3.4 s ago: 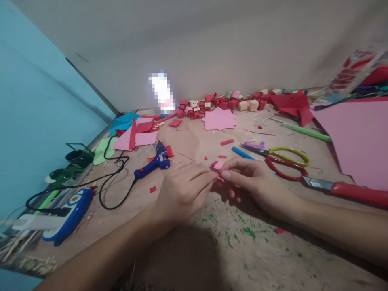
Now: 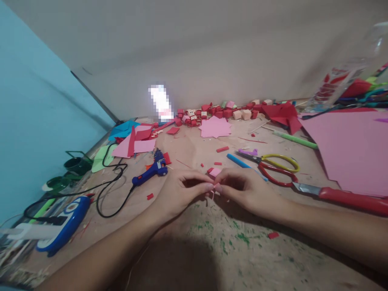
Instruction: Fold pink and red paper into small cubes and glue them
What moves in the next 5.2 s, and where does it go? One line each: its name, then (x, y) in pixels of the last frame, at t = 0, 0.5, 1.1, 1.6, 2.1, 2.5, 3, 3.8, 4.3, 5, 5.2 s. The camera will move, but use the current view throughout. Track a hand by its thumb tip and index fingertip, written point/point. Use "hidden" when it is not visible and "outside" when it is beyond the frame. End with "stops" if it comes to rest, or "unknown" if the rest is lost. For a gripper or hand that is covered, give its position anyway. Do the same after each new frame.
small pink paper strip: (215, 188) (210, 191) (215, 185) (215, 182) (216, 183) (217, 184) (216, 173) (219, 179) (216, 180) stops
blue hot glue gun: (155, 168) (155, 168) (155, 168) (155, 168) (155, 168) (155, 168) (155, 168) (150, 160) (175, 176) (176, 179) (178, 177)
left hand: (216, 186)/(217, 184) (210, 184)/(215, 186) (218, 191)/(220, 185) (219, 189)/(220, 183) (218, 187)/(219, 183) (220, 188)/(221, 187) (168, 142)/(172, 150) (157, 173)/(153, 167) (187, 188)/(177, 195) (185, 194)/(181, 195) (185, 193)/(174, 200)
right hand: (213, 187)/(214, 192) (211, 197)/(213, 192) (217, 188)/(216, 197) (211, 191)/(212, 195) (212, 187)/(211, 194) (215, 187)/(215, 192) (214, 177)/(212, 183) (221, 179)/(217, 188) (219, 181)/(214, 189) (216, 183)/(210, 188) (217, 182)/(210, 187)

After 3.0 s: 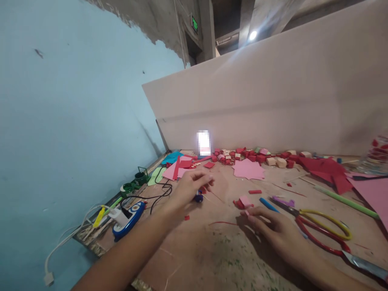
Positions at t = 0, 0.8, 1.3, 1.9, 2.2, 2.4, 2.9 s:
small pink paper strip: (246, 213) (249, 219) (246, 219) (242, 221) stops
blue hot glue gun: (198, 195) (193, 188) (213, 205) (213, 208) stops
left hand: (212, 177)/(212, 184) (196, 199)/(193, 193) (222, 217)/(211, 222) (219, 223)/(213, 224) (219, 222)/(208, 226) (219, 223)/(205, 228) (218, 224)/(214, 227)
right hand: (245, 214)/(241, 221) (251, 219)/(247, 228) (249, 220)/(243, 227) (246, 222)/(239, 226) stops

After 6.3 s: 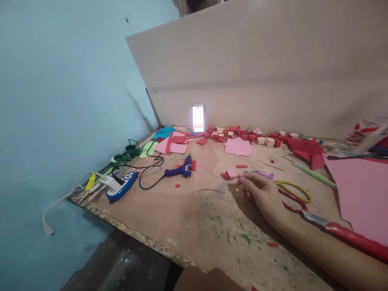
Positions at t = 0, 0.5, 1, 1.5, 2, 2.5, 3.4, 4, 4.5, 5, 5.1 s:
small pink and red paper cube: (230, 174) (231, 173) (227, 178) (228, 185) (225, 184) (221, 177) (221, 179) (222, 182) (222, 183) (224, 186) (224, 186)
small pink paper strip: (239, 178) (245, 173) (238, 176) (238, 176) (242, 176) (238, 177) (236, 180) (234, 183) stops
right hand: (238, 177)/(238, 183) (246, 173)/(242, 177) (240, 175)/(235, 176) (238, 177)/(237, 180) (241, 176)/(239, 180) (240, 177)/(236, 180) (236, 181)/(235, 187) (236, 182)/(234, 189) (236, 184)/(235, 192) (235, 186)/(233, 192) (235, 187)/(233, 192)

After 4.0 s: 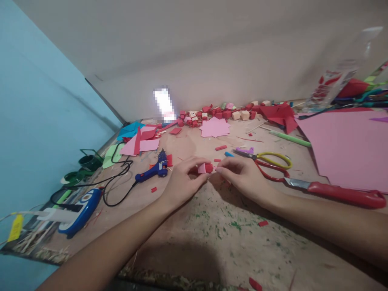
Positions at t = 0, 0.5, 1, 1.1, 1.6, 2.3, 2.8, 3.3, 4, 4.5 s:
left hand: (207, 173)/(212, 165) (208, 175)/(213, 167) (212, 178)/(218, 170) (213, 178)/(219, 169) (214, 178)/(220, 170) (214, 173)/(211, 164) (217, 176)/(212, 166) (217, 176)/(213, 167) (216, 178)/(213, 166) (219, 181)/(214, 170)
right hand: (216, 168)/(216, 176) (217, 170)/(217, 179) (216, 172)/(216, 180) (217, 173)/(215, 180) (216, 173)/(216, 181) (217, 168)/(213, 167) (216, 171)/(212, 171) (217, 170)/(212, 171) (217, 169)/(212, 167) (214, 171)/(210, 169)

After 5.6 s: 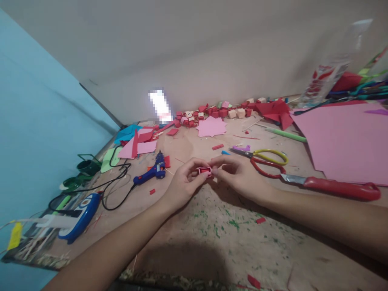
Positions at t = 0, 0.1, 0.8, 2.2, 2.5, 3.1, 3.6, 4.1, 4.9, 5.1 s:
small pink and red paper cube: (205, 172) (205, 172) (205, 171) (201, 160) (195, 158) (207, 167) (209, 168) stops
blue pen: (226, 153) (226, 153) (226, 153) (226, 153) (221, 163) (215, 146) (211, 136) (217, 141) (215, 145) (214, 144)
left hand: (212, 172)/(210, 169) (212, 172)/(209, 169) (212, 171)/(208, 167) (203, 162)/(202, 154) (198, 161)/(198, 152) (207, 176)/(211, 159) (210, 179)/(213, 162) (213, 177)/(212, 162) (211, 174)/(215, 161) (211, 174)/(215, 161)
right hand: (212, 169)/(207, 169) (213, 170)/(207, 169) (212, 168)/(206, 168) (221, 154)/(214, 153) (228, 157)/(230, 160) (225, 142)/(225, 148) (217, 138)/(216, 143) (216, 143)/(213, 147) (213, 145)/(212, 151) (214, 143)/(213, 151)

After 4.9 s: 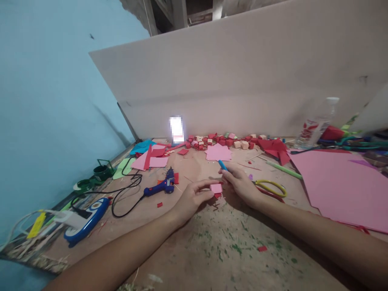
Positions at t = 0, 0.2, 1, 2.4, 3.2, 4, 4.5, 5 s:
small pink and red paper cube: (216, 189) (216, 190) (215, 187) (211, 182) (211, 182) stops
blue pen: (226, 170) (225, 169) (235, 166) (227, 176) stops
left hand: (218, 194)/(221, 183) (219, 194)/(221, 184) (218, 193)/(218, 181) (216, 188)/(214, 179) (214, 188)/(212, 177) (212, 186)/(211, 176) stops
right hand: (220, 169)/(219, 174) (221, 168)/(220, 174) (227, 166)/(227, 169) (217, 182)/(212, 172) (216, 182)/(211, 171) (214, 184)/(210, 171) (217, 186)/(211, 172) (219, 186)/(210, 174)

